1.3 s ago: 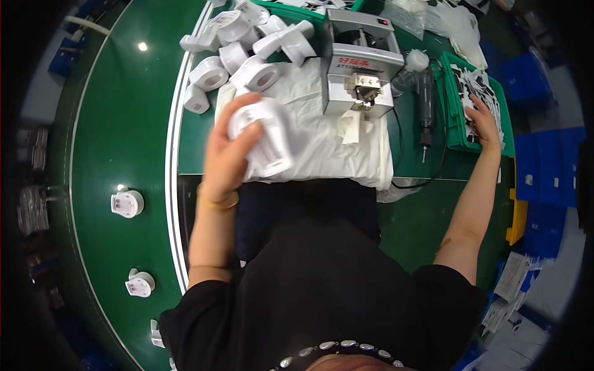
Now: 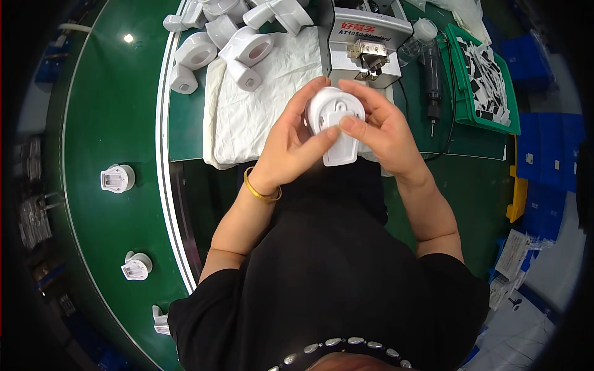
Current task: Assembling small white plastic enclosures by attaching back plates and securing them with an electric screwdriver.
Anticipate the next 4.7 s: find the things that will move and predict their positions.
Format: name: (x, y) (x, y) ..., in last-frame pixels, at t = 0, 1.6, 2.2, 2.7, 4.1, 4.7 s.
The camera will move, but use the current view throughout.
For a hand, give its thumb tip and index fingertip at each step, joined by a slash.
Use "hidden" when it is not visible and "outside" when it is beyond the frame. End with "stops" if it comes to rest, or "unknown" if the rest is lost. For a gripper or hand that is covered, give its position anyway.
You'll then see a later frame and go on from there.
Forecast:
white plastic enclosure: (334, 124) (347, 146) (350, 145) (350, 145) (409, 112) (129, 106)
white back plate: (340, 133) (348, 148) (351, 147) (351, 148) (389, 95) hidden
black electric screwdriver: (432, 79) (448, 23) (461, 66) (442, 101) (448, 159) (470, 69)
left hand: (336, 128)/(324, 80) (351, 174)/(357, 139) (354, 174)/(360, 139) (356, 172)/(361, 137) (416, 137)/(378, 66) (133, 90)/(104, 84)
right hand: (343, 123)/(340, 83) (468, 43)/outside (434, 51)/(442, 9) (406, 93)/(423, 40) (429, 165)/(431, 123) (456, 86)/(472, 72)

